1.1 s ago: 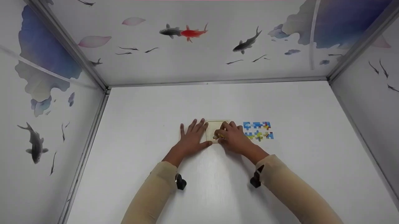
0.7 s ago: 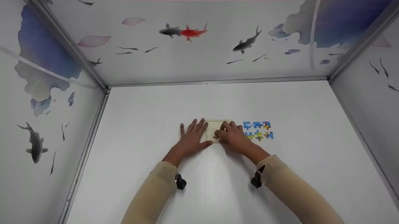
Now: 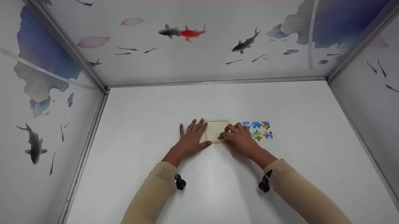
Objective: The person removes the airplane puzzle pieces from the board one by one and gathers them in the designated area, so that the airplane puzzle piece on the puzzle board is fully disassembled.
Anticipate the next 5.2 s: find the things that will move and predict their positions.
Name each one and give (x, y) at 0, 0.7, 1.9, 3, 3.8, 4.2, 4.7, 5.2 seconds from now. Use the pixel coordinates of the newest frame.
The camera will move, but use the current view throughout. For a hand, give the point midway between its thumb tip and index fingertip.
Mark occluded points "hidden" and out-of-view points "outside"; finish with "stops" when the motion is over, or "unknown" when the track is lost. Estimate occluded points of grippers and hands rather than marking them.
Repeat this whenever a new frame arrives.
yellow and red jigsaw piece: (220, 138) (234, 141) (257, 146) (258, 147) (258, 147) (258, 147) (258, 147) hidden
right hand: (224, 140) (239, 143) (261, 149) (262, 150) (262, 150) (262, 150) (262, 149) (253, 146)

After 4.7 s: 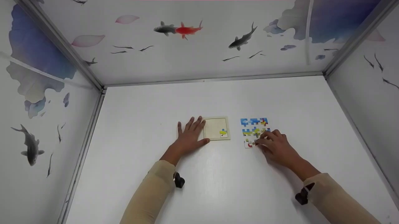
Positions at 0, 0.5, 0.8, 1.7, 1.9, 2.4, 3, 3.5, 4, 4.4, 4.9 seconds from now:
yellow-green and white jigsaw piece: (223, 133) (223, 133) (223, 133) (224, 133) (224, 133) (224, 133) (223, 132) (222, 132) (223, 131) (230, 133) (249, 139)
right hand: (260, 146) (252, 142) (241, 138) (225, 134) (226, 134) (225, 135) (225, 134) (224, 136) (225, 135) (235, 134) (254, 140)

